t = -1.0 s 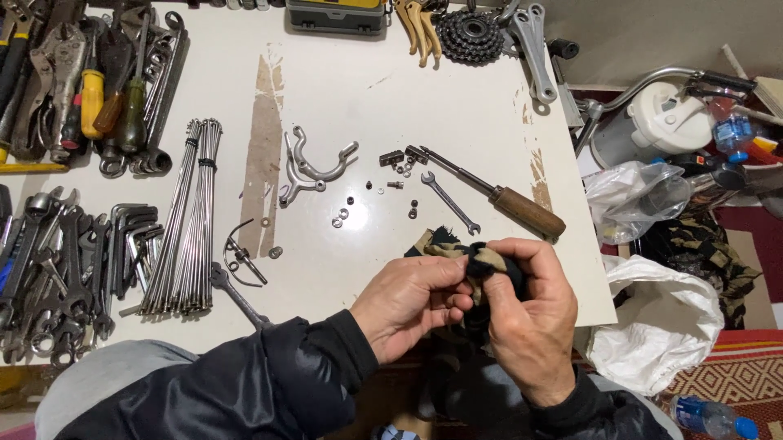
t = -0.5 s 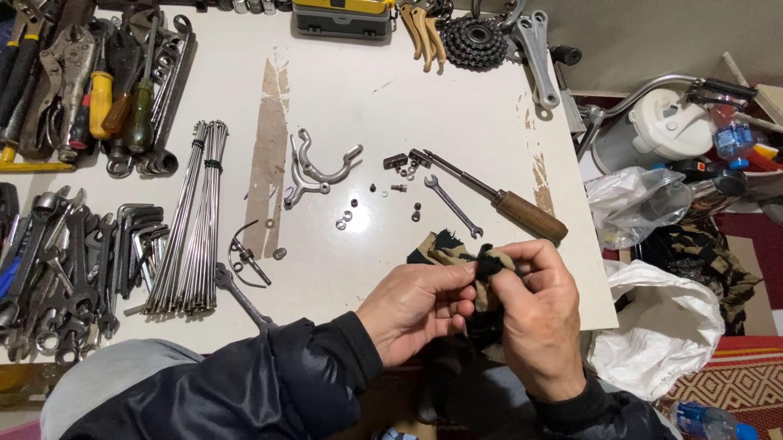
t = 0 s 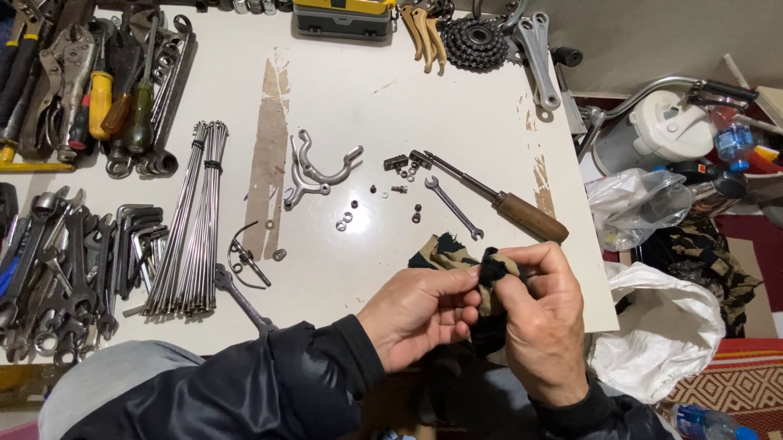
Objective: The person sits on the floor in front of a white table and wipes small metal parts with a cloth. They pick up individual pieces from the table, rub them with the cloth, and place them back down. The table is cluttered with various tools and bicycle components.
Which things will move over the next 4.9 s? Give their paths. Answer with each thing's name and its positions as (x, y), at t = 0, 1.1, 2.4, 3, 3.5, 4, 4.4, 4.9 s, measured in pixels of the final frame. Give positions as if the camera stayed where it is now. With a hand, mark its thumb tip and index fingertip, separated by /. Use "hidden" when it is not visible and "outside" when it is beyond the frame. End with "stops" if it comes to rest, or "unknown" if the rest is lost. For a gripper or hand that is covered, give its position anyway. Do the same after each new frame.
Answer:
small metal part: (480, 270) hidden hidden hidden (475, 264) (471, 256) (467, 268) hidden
left hand: (480, 274)/(480, 288) (460, 264)/(471, 271) (474, 275)/(479, 284) (471, 275)/(478, 278) (466, 271)/(474, 258) (468, 258)/(467, 264) (464, 275)/(463, 260) (468, 287)/(465, 270)
right hand: (498, 269)/(499, 262) (482, 273)/(479, 255) (503, 288)/(494, 266) (494, 267)/(496, 255) (518, 263)/(519, 244) (507, 264)/(512, 246) (489, 282)/(482, 263) (495, 287)/(485, 268)

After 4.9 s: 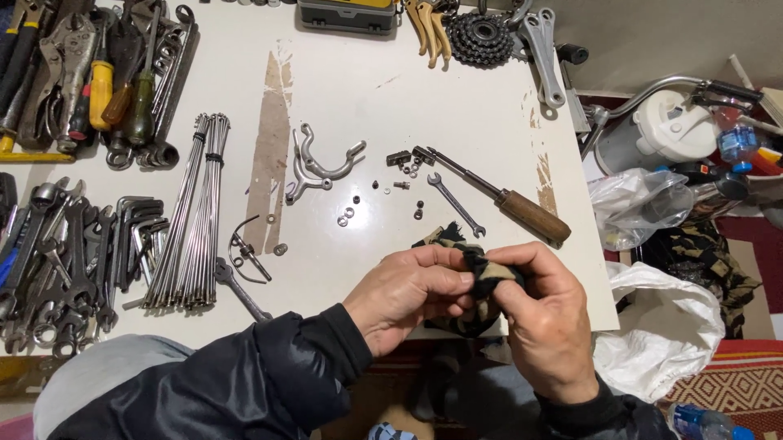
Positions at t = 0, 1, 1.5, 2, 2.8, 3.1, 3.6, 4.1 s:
left hand: (471, 284)/(468, 267) (462, 280)/(463, 258) (472, 281)/(473, 263) (473, 280)/(477, 257) (465, 270)/(463, 253) (473, 277)/(473, 259) (466, 280)/(476, 265) (459, 273)/(471, 253)

